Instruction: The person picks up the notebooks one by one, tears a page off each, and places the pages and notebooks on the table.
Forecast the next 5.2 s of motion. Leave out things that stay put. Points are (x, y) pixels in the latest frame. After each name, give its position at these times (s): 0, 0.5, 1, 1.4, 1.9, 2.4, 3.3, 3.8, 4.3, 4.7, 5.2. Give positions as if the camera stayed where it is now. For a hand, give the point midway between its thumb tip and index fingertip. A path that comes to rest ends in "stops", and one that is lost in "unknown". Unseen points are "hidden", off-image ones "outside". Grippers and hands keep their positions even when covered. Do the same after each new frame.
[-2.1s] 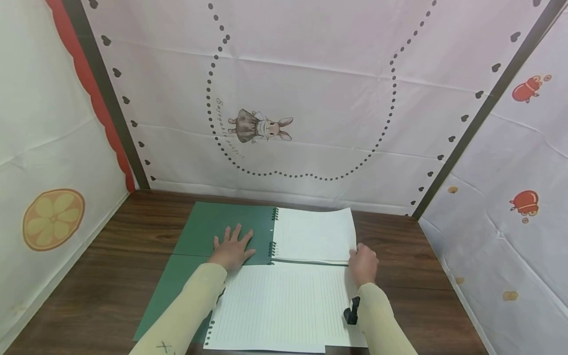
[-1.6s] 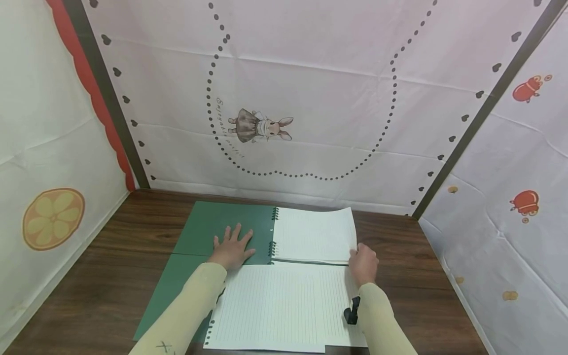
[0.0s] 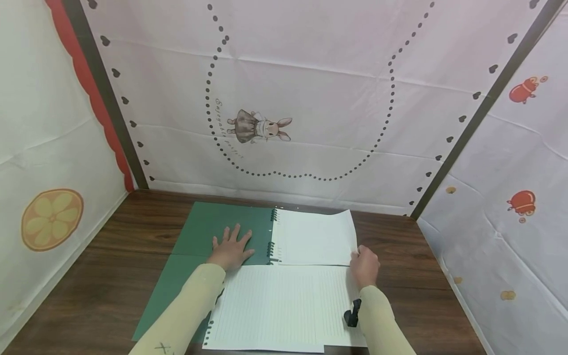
white lined notebook page: (314, 237) (314, 237) (315, 237) (315, 236) (313, 236) (316, 236) (319, 230) (312, 229) (301, 226) (289, 229) (281, 231)
right hand: (342, 254) (343, 254) (343, 253) (342, 248) (340, 247) (344, 250) (343, 250) (336, 249) (325, 247) (317, 247) (310, 247)

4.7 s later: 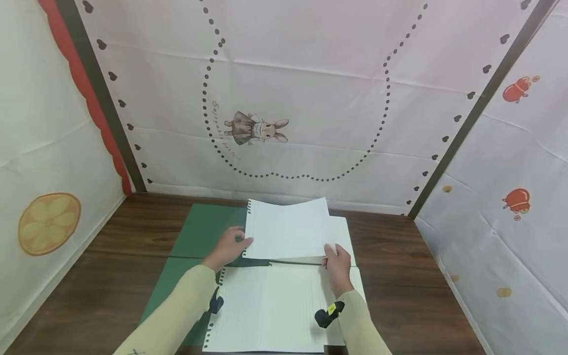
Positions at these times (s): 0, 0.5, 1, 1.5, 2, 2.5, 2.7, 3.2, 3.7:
white lined notebook page: (287, 230) (279, 231) (276, 234) stops
left hand: (238, 242) (229, 240) (225, 241) (224, 242) (223, 243) (224, 243) (224, 243) (224, 235) unknown
right hand: (315, 248) (308, 247) (303, 252) stops

